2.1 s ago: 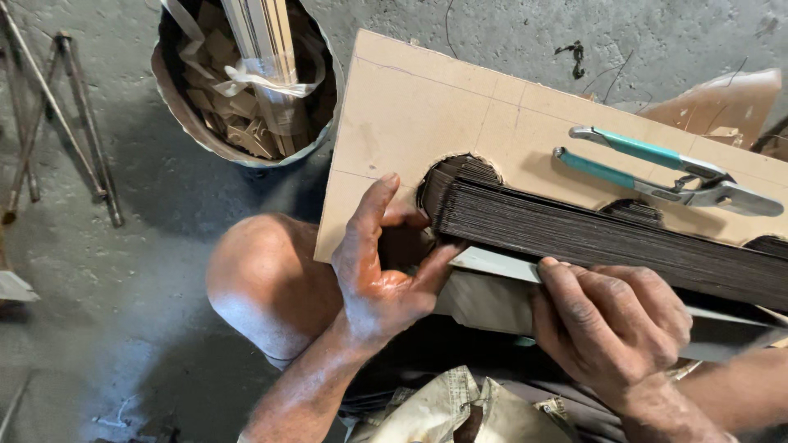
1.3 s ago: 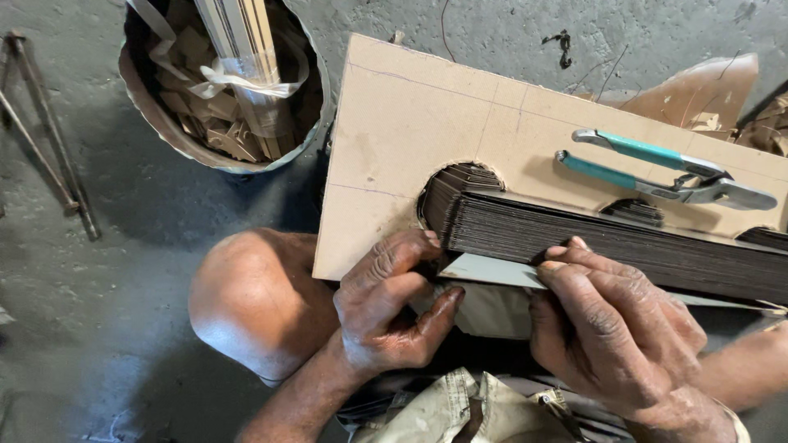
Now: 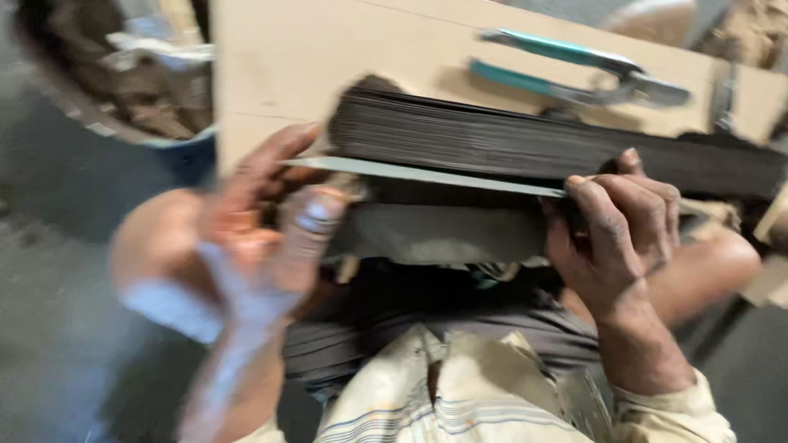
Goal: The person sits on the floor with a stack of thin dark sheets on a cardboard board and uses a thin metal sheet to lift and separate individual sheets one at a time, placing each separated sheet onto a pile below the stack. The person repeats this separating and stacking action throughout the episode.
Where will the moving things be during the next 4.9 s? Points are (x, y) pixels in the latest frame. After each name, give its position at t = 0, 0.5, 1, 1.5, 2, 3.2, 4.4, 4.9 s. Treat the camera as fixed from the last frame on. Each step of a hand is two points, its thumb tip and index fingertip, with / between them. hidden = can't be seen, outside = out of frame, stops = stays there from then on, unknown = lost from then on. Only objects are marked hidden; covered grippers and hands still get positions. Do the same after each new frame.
thin grey metal sheet: (523, 186) (535, 190) (549, 190) (536, 196) (536, 193) hidden hidden hidden
left hand: (320, 208)/(292, 158) (289, 170)/(277, 150) (326, 162)/(270, 163) (317, 185)/(261, 182) (333, 169)/(266, 167) (371, 191)/(386, 180) (414, 180)/(416, 174) (450, 209)/(453, 192)
right hand: (554, 193)/(574, 178) (637, 208)/(662, 199) (617, 196)/(661, 194) (607, 207)/(636, 202) (587, 208)/(616, 201) (661, 197)/(658, 194) (651, 204)/(663, 192) (620, 230)/(642, 217)

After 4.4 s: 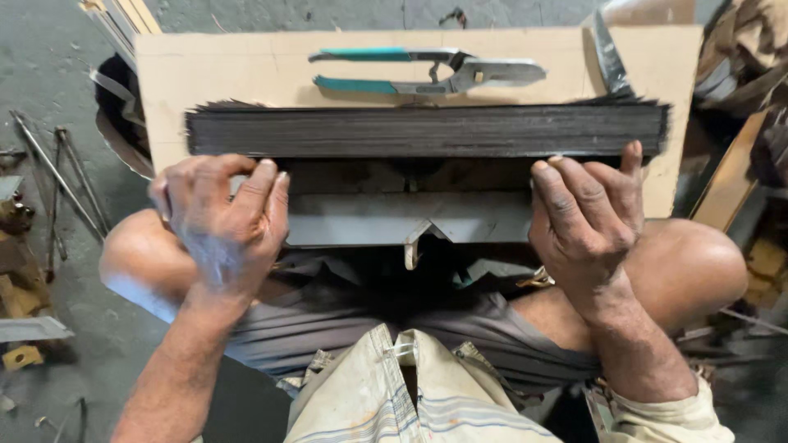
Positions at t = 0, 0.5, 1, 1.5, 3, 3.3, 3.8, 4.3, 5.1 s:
thin grey metal sheet: (419, 212) (419, 212) (426, 206) (431, 206) (433, 203) (426, 200) (440, 183) (509, 148) (512, 157)
left hand: (283, 177)/(270, 169) (307, 196)/(287, 178) (404, 239)/(398, 188) (407, 237)/(400, 196) (516, 220)/(538, 200) (517, 227)/(532, 207) (528, 211)/(539, 192) (570, 164)/(604, 137) (589, 172)/(612, 148)
right hand: (543, 179)/(538, 164) (500, 207)/(504, 189) (450, 242)/(452, 201) (449, 242)/(448, 205) (591, 182)/(628, 172) (591, 191)/(619, 186) (586, 195)/(614, 187) (583, 195)/(613, 183) (592, 189)/(610, 180)

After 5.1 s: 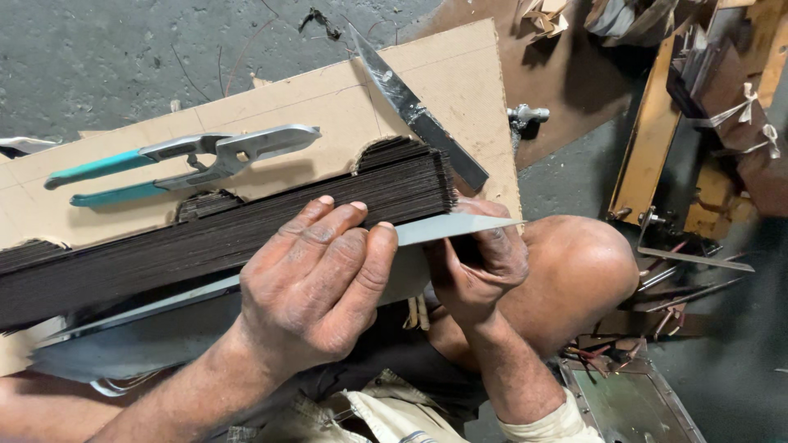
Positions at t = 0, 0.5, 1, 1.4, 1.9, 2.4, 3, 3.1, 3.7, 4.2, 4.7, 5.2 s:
thin grey metal sheet: (252, 278) (284, 267) (240, 258) (235, 267) (235, 271) (218, 269) hidden hidden hidden hidden hidden hidden
thin grey metal sheet: (215, 326) (215, 326) (215, 326) (215, 326) (215, 326) (215, 326) (215, 326) (215, 326) (215, 326) (215, 326) (194, 352) (103, 431)
left hand: (376, 248)/(386, 220) (265, 270)/(266, 253) (143, 298)/(135, 298) (143, 290)/(123, 291) (147, 285)/(131, 286) (142, 304)/(141, 298) (145, 301)/(144, 296) (144, 302)/(140, 297) (122, 299)/(101, 306) (274, 347)/(222, 298) (260, 326)/(232, 285) (223, 387)/(139, 335)
right hand: (436, 225)/(451, 213) (498, 248)/(523, 253) (498, 215)/(486, 208) (477, 221)/(468, 214) (463, 220)/(452, 220) (438, 230)/(417, 223) (422, 224)/(408, 227) (418, 217)/(405, 225) (399, 214)/(407, 218) (303, 313)/(281, 284) (300, 308)/(268, 264) (275, 332)/(239, 324)

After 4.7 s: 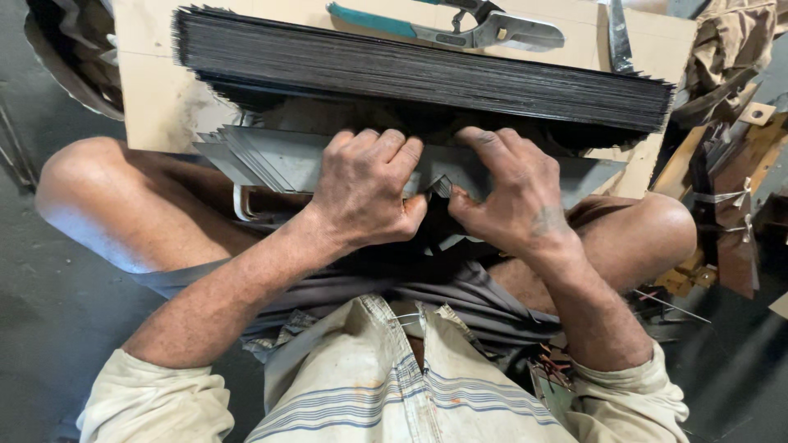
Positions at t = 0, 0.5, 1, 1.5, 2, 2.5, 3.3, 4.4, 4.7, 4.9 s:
thin grey metal sheet: (437, 164) (430, 166) (394, 145) (363, 100) (385, 143) (403, 155) (387, 143) (316, 66) stops
left hand: (413, 194)/(413, 146) (402, 221)/(395, 130) (238, 150)/(214, 129) (247, 146)/(153, 74) (261, 124)/(133, 41) (265, 120)/(138, 28) (258, 123)/(144, 34) (239, 118)/(185, 76) (240, 113)/(188, 75) (241, 115)/(192, 80)
right hand: (458, 190)/(464, 136) (476, 184)/(481, 155) (434, 150)/(421, 134) (332, 113)/(315, 81) (350, 161)/(340, 158) (354, 179)/(344, 173) (334, 173)/(321, 162) (295, 97)/(273, 61) (295, 102)/(269, 70) (288, 104)/(264, 72)

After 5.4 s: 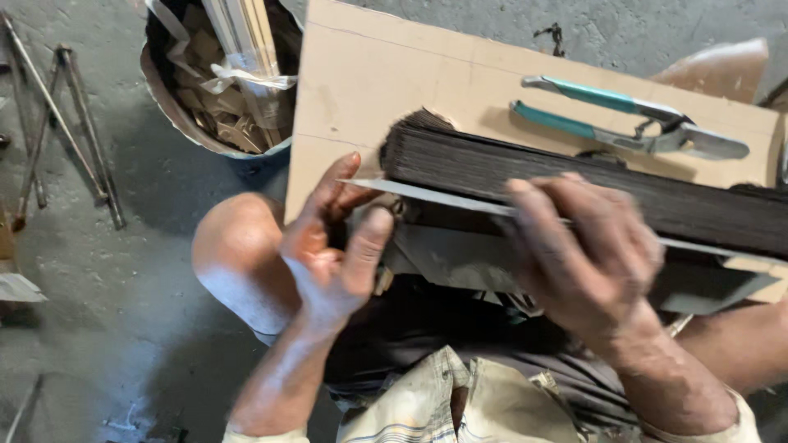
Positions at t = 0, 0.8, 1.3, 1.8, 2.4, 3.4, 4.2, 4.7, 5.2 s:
thin grey metal sheet: (566, 223) (586, 229) (584, 230) (575, 231) (576, 229) hidden hidden hidden hidden
thin grey metal sheet: (505, 258) (505, 258) (505, 258) (505, 258) (505, 258) (505, 258) (505, 258) (505, 258) (522, 236)
left hand: (381, 213)/(350, 163) (365, 195)/(336, 176) (389, 188)/(346, 180) (381, 196)/(337, 184) (371, 190)/(329, 181) (427, 215)/(442, 198) (476, 210)/(472, 212) (539, 288)/(540, 241) (549, 287)/(562, 248)
right hand: (532, 224)/(531, 195) (664, 246)/(716, 250) (642, 242)/(669, 243) (622, 254)/(660, 253) (626, 236)/(660, 242) (694, 268)/(691, 253) (645, 301)/(672, 287) (589, 302)/(609, 264) (588, 301)/(609, 262)

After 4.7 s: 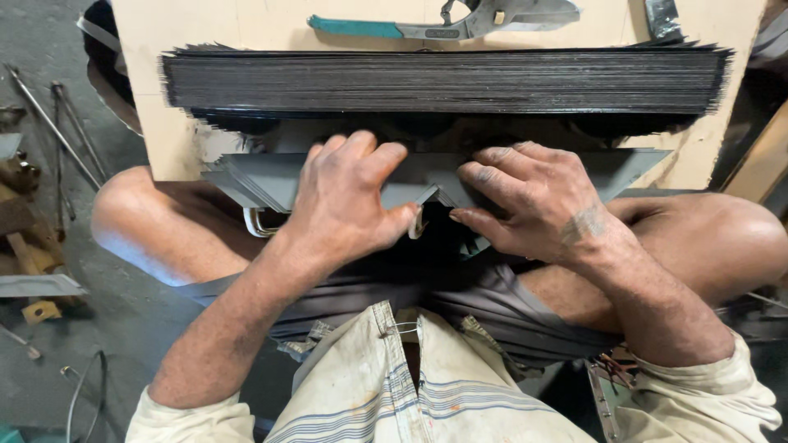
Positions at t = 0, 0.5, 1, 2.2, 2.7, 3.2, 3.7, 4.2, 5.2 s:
thin grey metal sheet: (433, 171) (439, 171) (472, 178) (431, 173) (444, 235) (426, 274) (409, 320) (396, 330) (398, 335)
left hand: (408, 208)/(396, 160) (413, 205)/(406, 160) (396, 217)/(400, 161) (354, 192)/(369, 159) (348, 244)/(373, 221) (369, 268)/(395, 252) (378, 346)/(372, 296) (398, 342)/(393, 295) (379, 221)/(389, 153)
right hand: (460, 215)/(466, 170) (459, 214)/(460, 166) (540, 187)/(552, 158) (681, 224)/(677, 206) (637, 237)/(666, 219) (636, 247)/(649, 221) (610, 280)/(610, 274) (475, 225)/(488, 188) (475, 215)/(467, 166)

